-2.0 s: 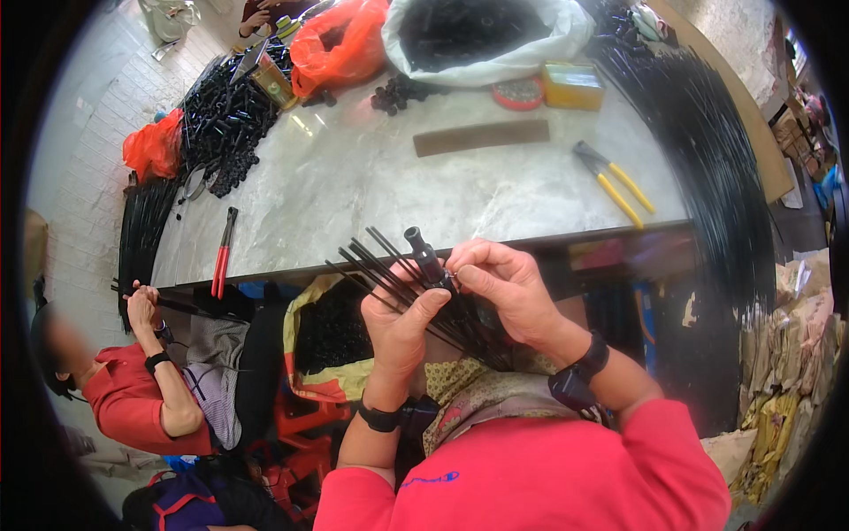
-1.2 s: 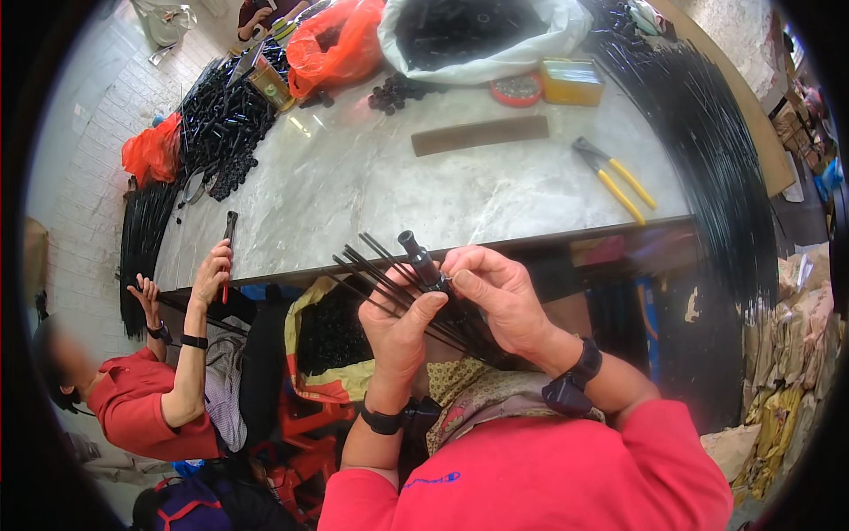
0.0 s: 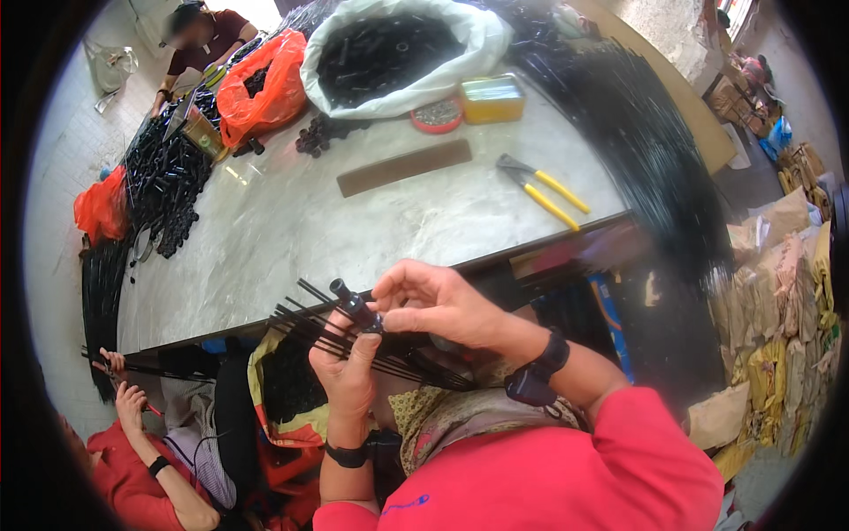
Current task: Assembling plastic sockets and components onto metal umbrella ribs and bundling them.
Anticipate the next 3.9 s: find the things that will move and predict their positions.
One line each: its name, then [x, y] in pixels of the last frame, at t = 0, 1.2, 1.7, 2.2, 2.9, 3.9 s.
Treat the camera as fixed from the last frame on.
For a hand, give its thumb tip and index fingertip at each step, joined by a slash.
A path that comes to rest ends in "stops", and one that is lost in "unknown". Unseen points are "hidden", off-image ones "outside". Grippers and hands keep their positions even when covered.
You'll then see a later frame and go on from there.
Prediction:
bundle of black umbrella ribs: [378, 345] [380, 336] [391, 340] [398, 342] [407, 338] [400, 335]
yellow-handled pliers: [539, 187] [452, 335] [464, 337] [467, 343] [474, 336] [461, 328]
left hand: [379, 330]/[369, 307] [383, 321]/[381, 297] [395, 326]/[392, 298] [405, 330]/[398, 303] [407, 325]/[396, 298] [396, 321]/[387, 296]
right hand: [391, 316]/[384, 292] [464, 354]/[469, 355] [483, 358]/[479, 357] [495, 358]/[470, 349] [485, 352]/[486, 349] [479, 342]/[480, 337]

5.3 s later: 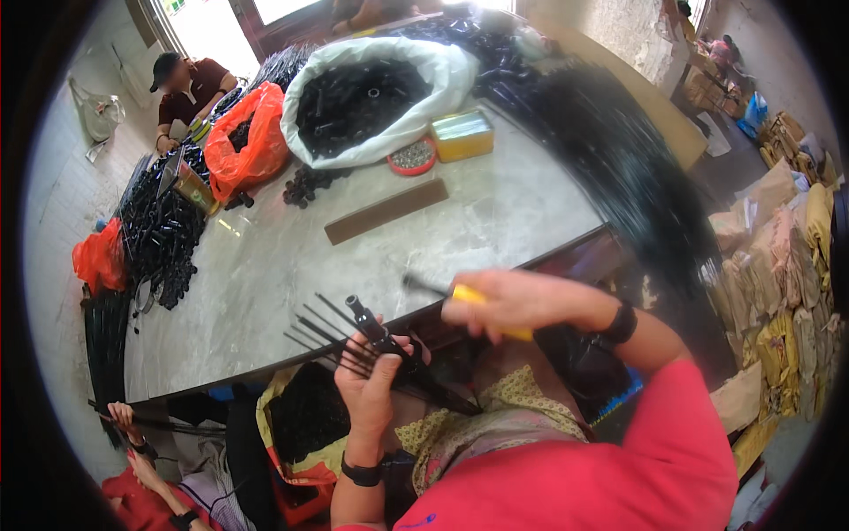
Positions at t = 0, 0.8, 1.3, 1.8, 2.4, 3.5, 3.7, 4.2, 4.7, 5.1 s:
bundle of black umbrella ribs: [391, 361] [321, 350] [313, 385] [491, 356] [569, 356] [462, 340] [449, 337] [437, 343] [433, 363] [425, 364]
yellow-handled pliers: [464, 299] [521, 190] stops
left hand: [394, 349]/[381, 322] [398, 367]/[396, 365] [362, 374]/[356, 366] [477, 399]/[486, 366] [506, 380]/[501, 344] [409, 334]/[399, 277] [417, 330]/[403, 264] [417, 323]/[390, 269] [406, 343]/[405, 320] [387, 333]/[396, 323]
right hand: [451, 313]/[463, 312] [509, 391]/[513, 382] [540, 374]/[542, 361] [661, 280]/[597, 306] [528, 373]/[510, 393] [424, 347]/[441, 381] [416, 344]/[433, 374] [443, 298]/[430, 294] [434, 322]/[426, 327] [428, 322]/[420, 315]

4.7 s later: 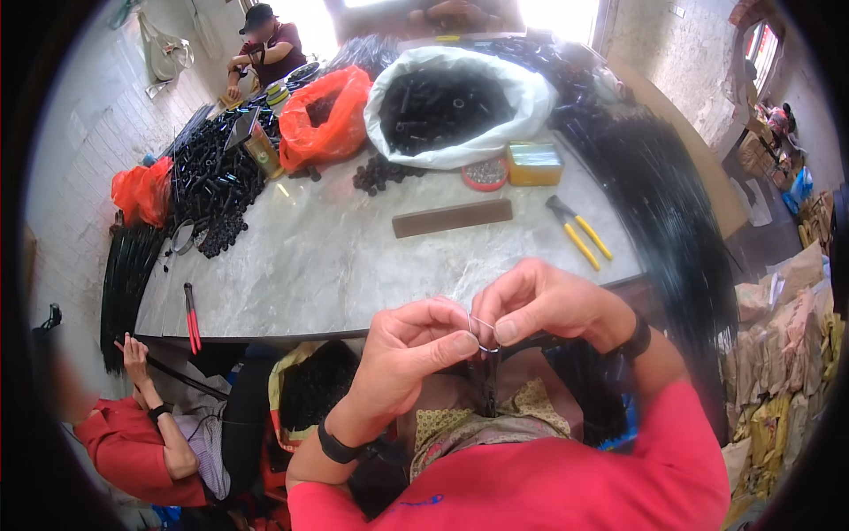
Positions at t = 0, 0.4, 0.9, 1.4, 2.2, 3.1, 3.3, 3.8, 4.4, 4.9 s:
bundle of black umbrella ribs: [487, 365] [481, 365] [488, 354] [491, 356] [490, 357] [491, 363] [491, 363] [476, 364] [448, 353] [492, 345]
left hand: [469, 344]/[472, 325] [457, 332]/[465, 325] [487, 347]/[456, 290] [473, 345]/[470, 330] [472, 343]/[470, 334] [488, 349]/[472, 315] [486, 349]/[474, 315] [465, 341]/[462, 317] [436, 324]/[433, 305] [493, 313]/[491, 295]
right hand: [496, 331]/[485, 334] [492, 330]/[483, 323] [502, 304]/[482, 303] [496, 324]/[481, 318] [491, 321]/[488, 317] [494, 331]/[489, 315] [495, 329]/[491, 316] [483, 328]/[479, 316] [453, 322]/[447, 308] [509, 309]/[507, 299]

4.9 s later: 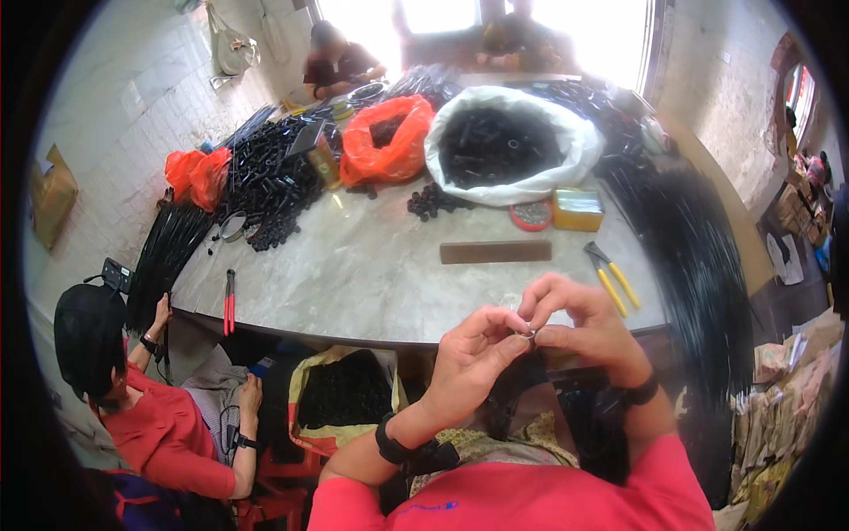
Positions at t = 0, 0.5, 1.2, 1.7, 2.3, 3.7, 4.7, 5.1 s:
bundle of black umbrella ribs: [517, 369] [517, 379] [509, 375] [504, 362] [507, 355] [496, 339] [495, 343] [507, 353]
left hand: [523, 340]/[523, 325] [518, 347]/[518, 331] [490, 349]/[488, 334] [490, 341]/[489, 324] [491, 338]/[490, 321] [488, 330]/[489, 312] [487, 328]/[490, 310] [494, 328]/[491, 314]
right hand: [537, 339]/[536, 330] [546, 340]/[532, 323] [602, 192]/[601, 198] [564, 209]/[563, 206] [540, 217]/[539, 218] [515, 182]/[515, 181] [522, 176]/[520, 172] [542, 164]/[533, 160]

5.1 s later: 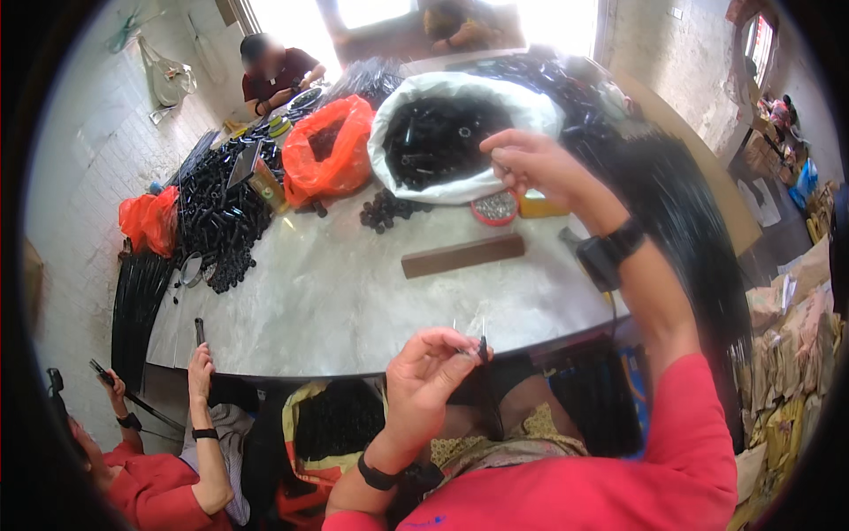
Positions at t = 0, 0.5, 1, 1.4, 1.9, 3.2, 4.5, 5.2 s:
bundle of black umbrella ribs: [490, 382] [501, 401] [497, 403] [477, 395] [476, 387] [497, 407] [493, 407] [490, 410]
small black plastic socket: [494, 158] [522, 279] [505, 280] [477, 215] hidden hidden hidden hidden
small black plastic socket: hidden hidden hidden hidden hidden [480, 345] [474, 352] [479, 366]
left hand: [470, 358]/[464, 342] [483, 373]/[473, 348] [474, 376]/[463, 345] [460, 366]/[447, 337] [466, 366]/[454, 337] [483, 383]/[466, 348] [479, 383]/[452, 341] [479, 382]/[446, 342]
right hand: [497, 154]/[485, 151] [539, 285]/[516, 269] [516, 294]/[495, 274] [488, 228]/[482, 213] [447, 176]/[442, 161] [493, 348]/[476, 334] [486, 347]/[472, 335] [485, 357]/[472, 352]

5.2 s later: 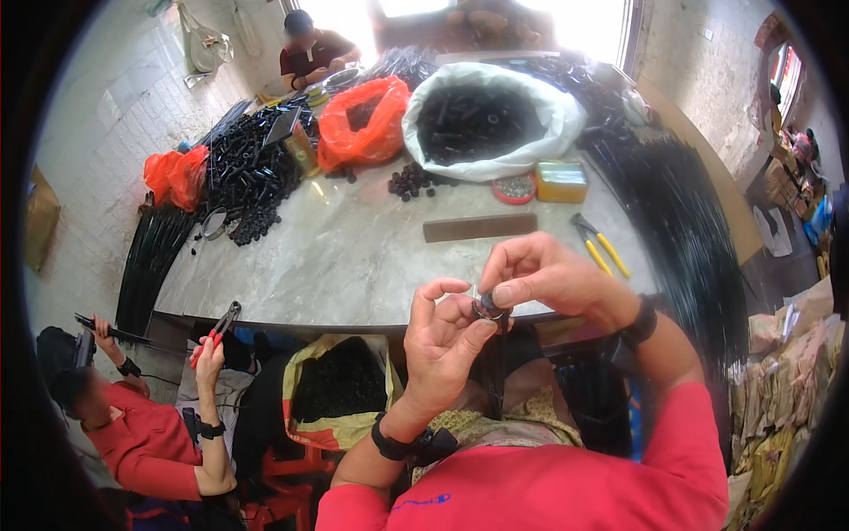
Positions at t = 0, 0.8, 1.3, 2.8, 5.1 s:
bundle of black umbrella ribs: [496, 350] [497, 348] [481, 352] [443, 335] [433, 314]
small black plastic socket: [491, 303] [486, 304] [480, 311] [447, 303] [425, 290]
left hand: [489, 323]/[463, 283] [491, 319]/[467, 289] [478, 323]/[464, 291] [447, 313]/[444, 291] [419, 291]/[423, 277]
right hand: [498, 292]/[486, 291] [496, 297]/[489, 294] [488, 304]/[481, 302] [467, 312]/[463, 284] [438, 297]/[436, 290]

